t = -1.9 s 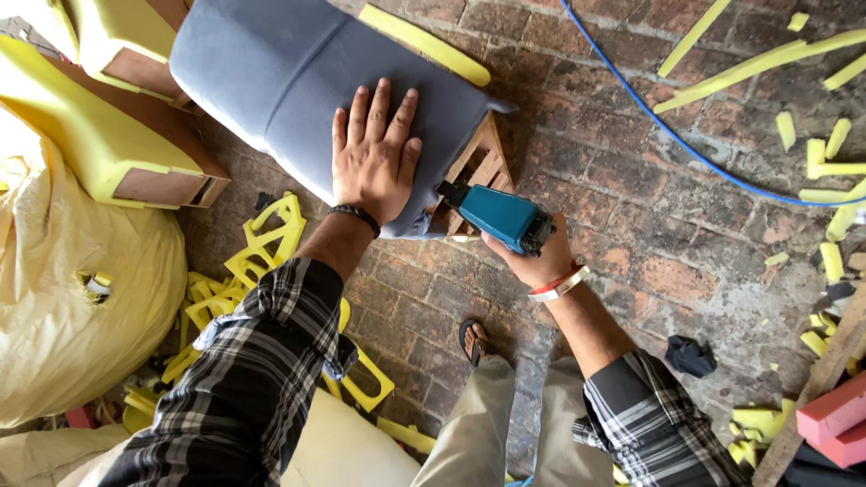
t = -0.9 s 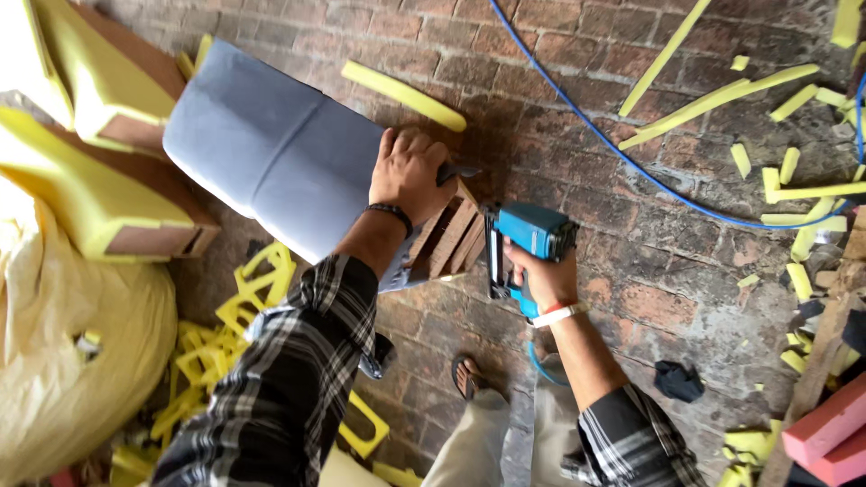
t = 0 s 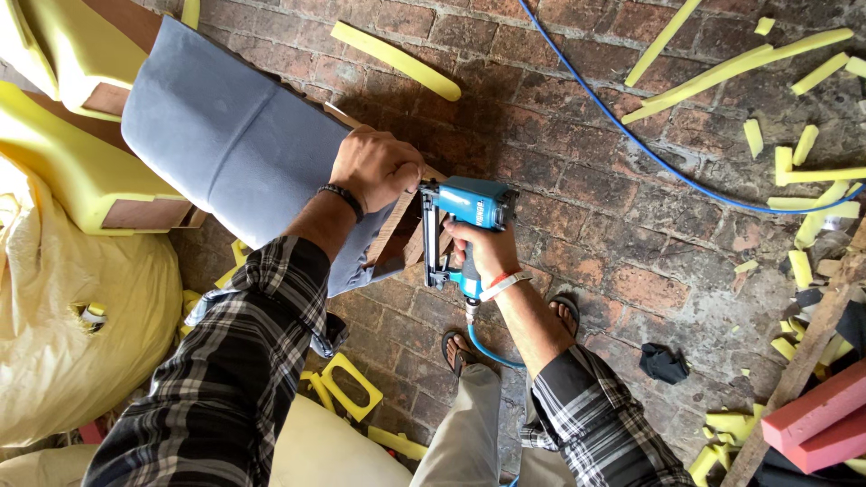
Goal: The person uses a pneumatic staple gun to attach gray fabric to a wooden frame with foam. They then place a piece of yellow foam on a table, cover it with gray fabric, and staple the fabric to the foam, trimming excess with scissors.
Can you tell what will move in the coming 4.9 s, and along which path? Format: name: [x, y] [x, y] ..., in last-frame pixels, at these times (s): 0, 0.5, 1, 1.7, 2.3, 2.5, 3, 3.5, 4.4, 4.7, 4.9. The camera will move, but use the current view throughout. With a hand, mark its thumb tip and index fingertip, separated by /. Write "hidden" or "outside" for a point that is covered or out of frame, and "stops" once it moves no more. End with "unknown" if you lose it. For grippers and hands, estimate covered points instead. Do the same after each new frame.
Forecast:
blue pneumatic staple gun: [465, 227] [466, 232] [492, 235] [651, 235] [737, 267] [759, 270] [693, 247] [780, 134] [727, 117] [710, 139] [690, 155]
wooden frame covered in gray fabric: [264, 160] [263, 158] [260, 156] [382, 194] [501, 180] [491, 171] [508, 187] [493, 181] [491, 197] [499, 190] [506, 184]
left hand: [413, 163]/[407, 175] [409, 158]/[408, 177] [374, 117]/[381, 112] [485, 328]/[475, 321] [474, 357]/[476, 351] [477, 344]/[471, 337] [471, 187]/[420, 148] [574, 157]/[531, 94] [613, 138]/[557, 36] [603, 153]/[569, 40] [579, 173]/[558, 63]
right hand: [448, 225]/[451, 221] [446, 229]/[446, 227] [473, 232]/[474, 217] [616, 242]/[628, 222] [709, 267]/[716, 279] [729, 266]/[736, 282] [660, 252]/[673, 259] [750, 148]/[761, 161] [715, 126]/[726, 118] [699, 152]/[710, 149] [680, 173]/[697, 178]

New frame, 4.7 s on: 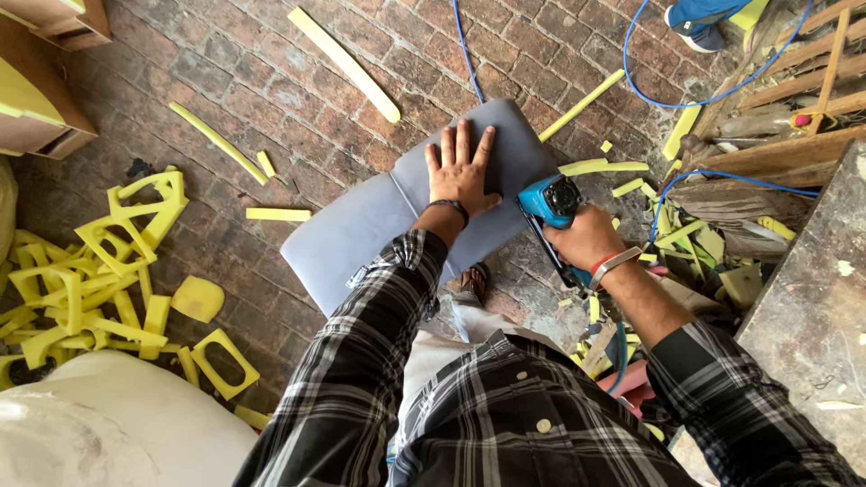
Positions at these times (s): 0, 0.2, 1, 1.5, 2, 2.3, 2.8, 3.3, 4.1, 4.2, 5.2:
blue pneumatic staple gun: [555, 219] [543, 225] [504, 246] [487, 258] [482, 271] [479, 267] [461, 283] [435, 302] [575, 302] [614, 316] [759, 444]
wooden frame covered in gray fabric: [419, 214] [426, 210] [439, 205] [441, 202] [440, 207] [444, 204] [451, 203] [457, 202] [414, 203] [404, 161] [404, 161]
left hand: [495, 207]/[491, 126] [477, 216]/[480, 138] [441, 234]/[423, 154] [449, 236]/[431, 155] [419, 253]/[392, 170] [416, 260]/[400, 171] [398, 270]/[405, 184] [401, 265]/[408, 180] [435, 281]/[444, 243] [511, 314]/[538, 269] [746, 398]/[803, 400]
right hand: [548, 226]/[554, 225] [535, 235]/[544, 241] [494, 255]/[503, 255] [484, 272]/[493, 266] [476, 284]/[488, 280] [475, 280]/[486, 276] [455, 299]/[470, 295] [429, 323]/[443, 315] [554, 307]/[557, 294] [603, 321]/[598, 284] [765, 449]/[770, 421]

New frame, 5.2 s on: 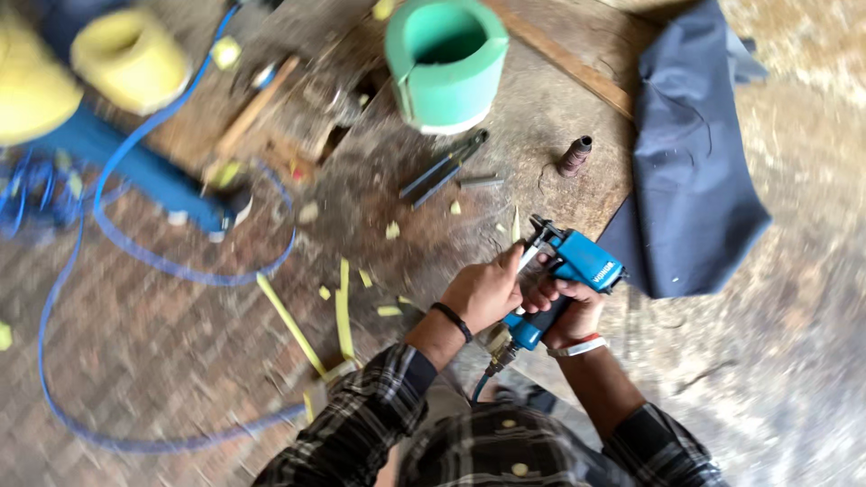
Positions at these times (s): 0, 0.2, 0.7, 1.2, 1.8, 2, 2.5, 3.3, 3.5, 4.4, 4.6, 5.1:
blue pneumatic staple gun: [562, 280] [565, 279] [572, 307] [574, 282] [544, 317] [520, 332] outside outside outside outside outside outside
wooden frame covered in gray fabric: [348, 442] [348, 442] [348, 442] [348, 442] [348, 442] [348, 442] [348, 442] outside outside outside stops
strip of metal staples: [479, 181] [479, 181] [488, 208] [550, 253] hidden hidden hidden hidden hidden hidden hidden hidden
left hand: [520, 286]/[518, 239] [486, 285]/[488, 272] [475, 215]/[473, 211] [541, 258]/[541, 247] [494, 334]/[499, 312] [442, 423]/[450, 398] outside outside outside outside outside outside
right hand: [564, 283]/[542, 260] [577, 283]/[561, 257] [582, 317]/[567, 288] [586, 291]/[564, 267] [555, 313]/[526, 298] [536, 321]/[505, 306] outside outside outside outside outside outside

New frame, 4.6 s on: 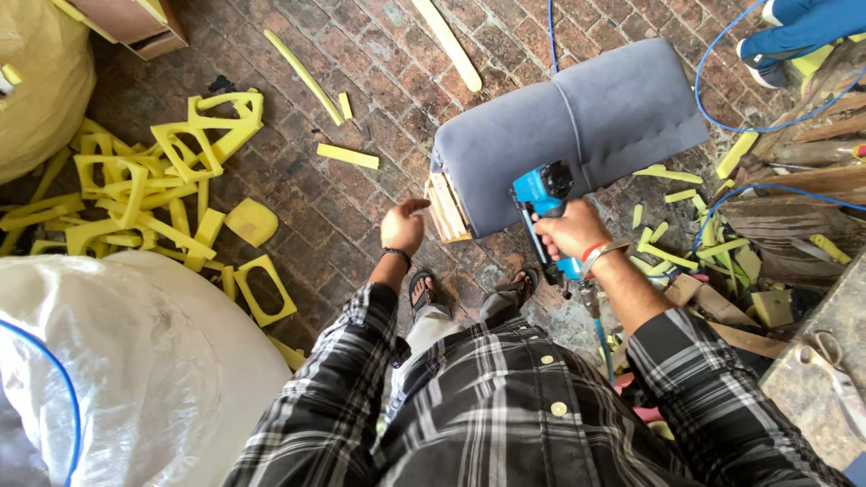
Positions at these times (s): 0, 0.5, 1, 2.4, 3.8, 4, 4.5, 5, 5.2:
blue pneumatic staple gun: [545, 211] [517, 219] [526, 230] [605, 209] [630, 235] [638, 227] [633, 161] [633, 149] [611, 173]
wooden frame covered in gray fabric: [568, 135] [568, 135] [568, 135] [568, 135] [555, 143] [550, 145] [539, 144] [540, 141] [545, 140]
left hand: [413, 222]/[427, 201] [404, 233]/[419, 219] [410, 225]/[420, 215] [409, 225]/[418, 206] [464, 205]/[477, 159] [456, 203]/[467, 156] [457, 201]/[458, 157] [470, 193]/[467, 159] [478, 193]/[478, 162]
right hand: [536, 227]/[535, 228] [512, 232]/[510, 236] [513, 244]/[518, 250] [589, 219]/[589, 217] [613, 237]/[619, 243] [617, 227]/[622, 235] [618, 172]/[620, 180] [620, 165]/[624, 172] [601, 184]/[601, 188]

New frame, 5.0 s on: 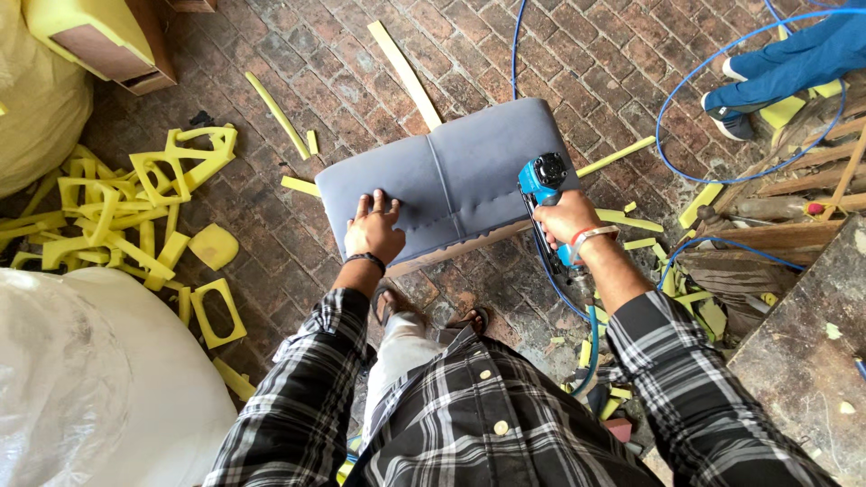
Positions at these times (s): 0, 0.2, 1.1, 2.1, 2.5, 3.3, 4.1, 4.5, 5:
blue pneumatic staple gun: [548, 200] [514, 220] [589, 203] [515, 230] [507, 220] [571, 286] [806, 391] [796, 367] [810, 369]
wooden frame covered in gray fabric: [447, 189] [452, 188] [459, 192] [454, 191] [459, 188] [446, 204] [564, 219] stops
large metal scissors: [734, 458] [734, 458] [734, 458] [734, 458] [734, 458] [734, 458] [734, 458] [734, 458] [705, 455]
left hand: [396, 233]/[398, 200] [403, 234]/[406, 204] [397, 237]/[417, 212] [389, 237]/[408, 211] [392, 233]/[411, 206] [457, 286]/[473, 255] [792, 451]/[802, 460] [697, 330]/[702, 331] [772, 411]/[791, 436]
right hand: [537, 214]/[539, 222] [512, 232]/[513, 236] [592, 220]/[591, 217] [521, 241]/[526, 246] [512, 237]/[515, 243] [556, 294]/[567, 290] [718, 374]/[754, 388] [710, 344]/[736, 363] [654, 428]/[662, 433]

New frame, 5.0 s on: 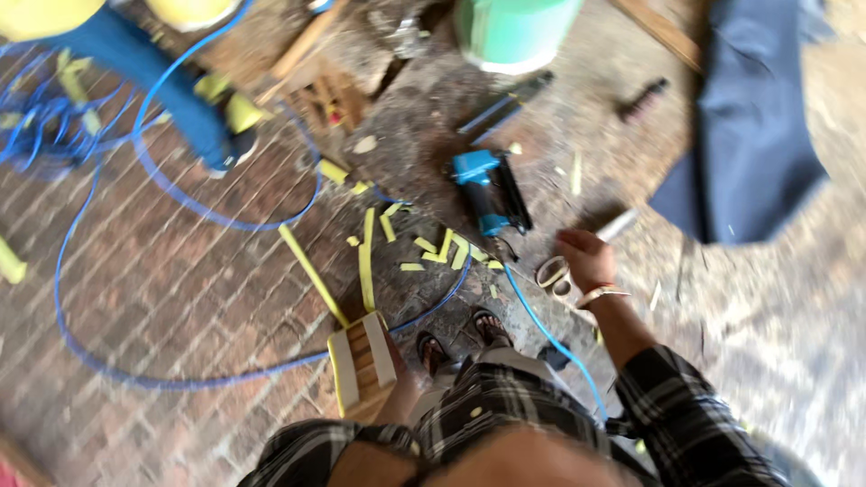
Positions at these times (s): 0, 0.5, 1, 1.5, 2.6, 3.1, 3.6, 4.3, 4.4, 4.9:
blue pneumatic staple gun: [487, 192] [487, 192] [487, 192] [487, 192] [487, 192] [487, 192] [477, 183] [550, 356] [574, 354] [777, 443]
large metal scissors: [582, 254] [602, 251] [584, 231] [563, 181] [558, 187] stops
loose piece of gray fabric: [751, 135] [751, 135] [751, 135] [789, 17] [614, 25] stops
left hand: [568, 444]/[588, 421] [538, 294]/[546, 275] [519, 271]/[534, 256] [519, 233]/[521, 222] [431, 347]/[431, 335] [440, 327]/[441, 319] [438, 336]/[435, 328] outside outside [461, 355]/[457, 341]
right hand: [559, 242]/[560, 231] [628, 325]/[634, 318] [653, 264]/[689, 254] [755, 80]/[753, 46] [504, 304]/[512, 298] [481, 217]/[484, 201] [443, 199]/[470, 167] [524, 330]/[533, 322] [554, 332]/[554, 311] [724, 415]/[741, 378]

